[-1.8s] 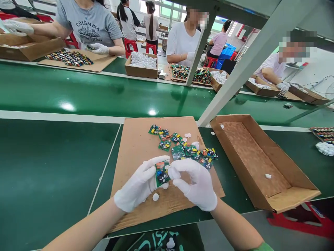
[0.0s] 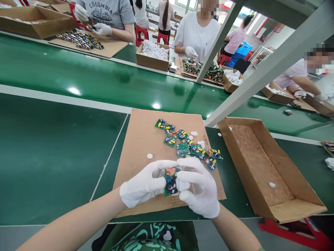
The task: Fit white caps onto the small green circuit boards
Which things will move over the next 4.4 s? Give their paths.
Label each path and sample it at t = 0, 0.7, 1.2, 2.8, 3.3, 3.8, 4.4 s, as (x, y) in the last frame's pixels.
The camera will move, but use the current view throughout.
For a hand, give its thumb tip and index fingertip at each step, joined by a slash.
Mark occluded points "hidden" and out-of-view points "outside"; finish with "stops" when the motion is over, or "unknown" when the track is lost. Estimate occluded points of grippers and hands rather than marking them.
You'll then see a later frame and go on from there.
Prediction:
small green circuit board: (172, 181) (173, 181) (167, 176) hidden hidden (177, 178) (173, 181)
round white cap: (183, 183) (182, 183) (171, 177) hidden hidden (179, 176) (181, 179)
left hand: (165, 181)/(183, 168) (165, 177)/(182, 168) (158, 170)/(175, 166) unknown
right hand: (184, 195)/(181, 177) (192, 191)/(190, 180) (192, 199)/(200, 174) unknown

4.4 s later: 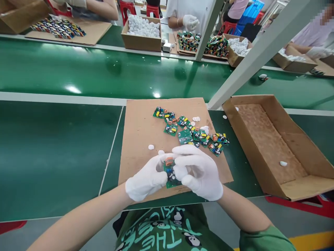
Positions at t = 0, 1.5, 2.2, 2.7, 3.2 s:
left hand: (169, 175)/(181, 172) (168, 161)/(182, 164) (164, 163)/(178, 159) (165, 172)/(182, 166) (167, 166)/(178, 164)
right hand: (183, 180)/(177, 165) (178, 193)/(175, 157) (182, 186)/(174, 171) (183, 184)/(179, 161) (182, 180)/(174, 161)

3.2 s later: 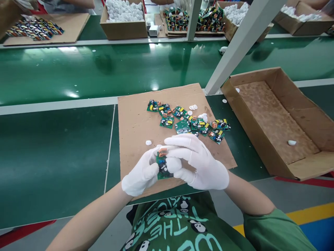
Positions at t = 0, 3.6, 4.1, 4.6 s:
small green circuit board: (165, 165) hidden hidden (157, 153)
round white cap: (173, 165) hidden hidden (158, 150)
right hand: (174, 175)/(166, 156) (158, 160)/(166, 150) (157, 160)/(163, 148) (172, 180)/(170, 139)

